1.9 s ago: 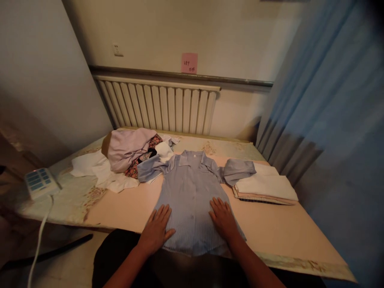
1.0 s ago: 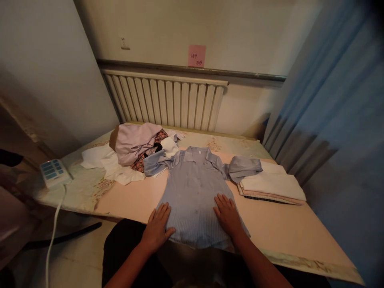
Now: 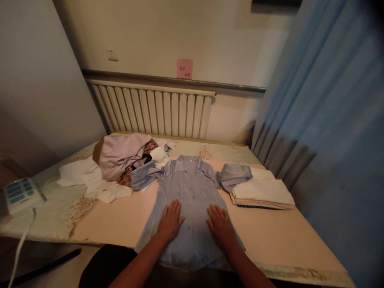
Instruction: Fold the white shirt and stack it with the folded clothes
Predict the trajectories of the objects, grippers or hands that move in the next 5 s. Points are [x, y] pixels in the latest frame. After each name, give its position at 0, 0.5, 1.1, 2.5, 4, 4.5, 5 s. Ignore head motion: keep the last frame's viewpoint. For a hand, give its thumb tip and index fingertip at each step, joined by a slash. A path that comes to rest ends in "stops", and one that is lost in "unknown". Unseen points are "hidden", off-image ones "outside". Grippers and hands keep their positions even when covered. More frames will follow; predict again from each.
light blue striped shirt: [190, 208] [190, 208] [189, 207] [189, 207] [189, 187] [193, 190] [191, 191]
left hand: [183, 217]/[181, 204] [171, 208]/[167, 197] [169, 207]/[166, 198] [169, 208]/[165, 198] [167, 198]/[172, 192] unknown
right hand: [210, 220]/[208, 210] [209, 220]/[207, 209] [209, 219]/[207, 209] [210, 220]/[207, 209] [194, 160]/[193, 158] [193, 157]/[196, 158] [184, 157]/[184, 157]

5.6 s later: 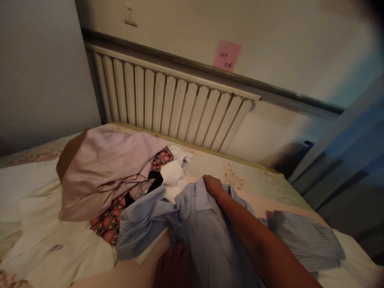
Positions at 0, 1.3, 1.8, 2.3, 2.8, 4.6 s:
light blue striped shirt: [210, 244] [217, 258] [216, 272] [217, 273] [216, 274] [227, 271]
right hand: [204, 178]/[204, 179] [193, 195]/[188, 185] [229, 275]/[222, 252] [231, 274]/[223, 254] [231, 274]/[223, 254] [235, 205]/[230, 206]

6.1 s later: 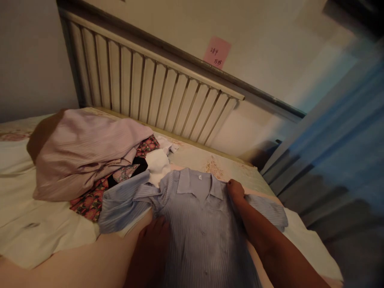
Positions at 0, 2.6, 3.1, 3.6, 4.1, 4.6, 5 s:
light blue striped shirt: [200, 238] [206, 257] [205, 256] [205, 252] [206, 248] [203, 238] [203, 240]

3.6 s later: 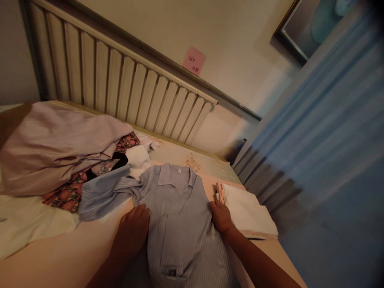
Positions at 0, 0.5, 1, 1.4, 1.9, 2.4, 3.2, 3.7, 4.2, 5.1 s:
light blue striped shirt: [181, 230] [182, 228] [180, 221] [180, 223] [179, 227] [179, 231] [180, 235] [178, 235] [174, 243] [176, 243]
left hand: [145, 219]/[150, 213] [145, 219]/[150, 212] [145, 222]/[150, 213] [143, 224]/[151, 214] [144, 221]/[150, 213] [145, 221]/[150, 214] [156, 227]/[160, 229] [147, 287]/outside outside outside
right hand: [213, 207]/[211, 207] [214, 201]/[212, 202] [202, 178]/[199, 179] [204, 176]/[201, 177] [201, 189]/[199, 184] [194, 203]/[196, 195] stops

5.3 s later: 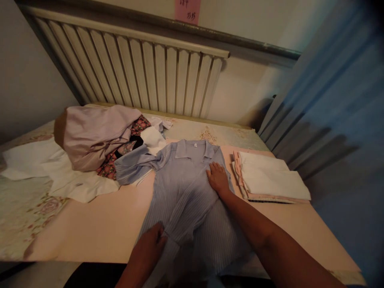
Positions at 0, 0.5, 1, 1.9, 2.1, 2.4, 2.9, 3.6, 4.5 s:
left hand: [161, 236]/[161, 239] [156, 257]/[160, 246] [163, 251]/[164, 252] [181, 202]/[183, 200] [182, 202]/[184, 200] [176, 198]/[177, 195] [177, 202]/[181, 198] [175, 201]/[179, 194] [175, 203]/[178, 199]
right hand: [208, 171]/[210, 164] [208, 171]/[210, 164] [208, 171]/[210, 164] [209, 170]/[209, 163] [209, 170]/[209, 164] [217, 168]/[215, 163] [199, 210]/[201, 209] [204, 220]/[200, 223] [206, 200]/[202, 194]

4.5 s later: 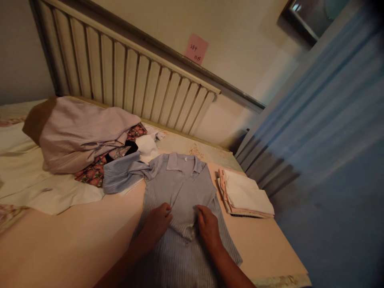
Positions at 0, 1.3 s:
right hand: [200, 213]/[196, 207] [227, 237]/[231, 239]

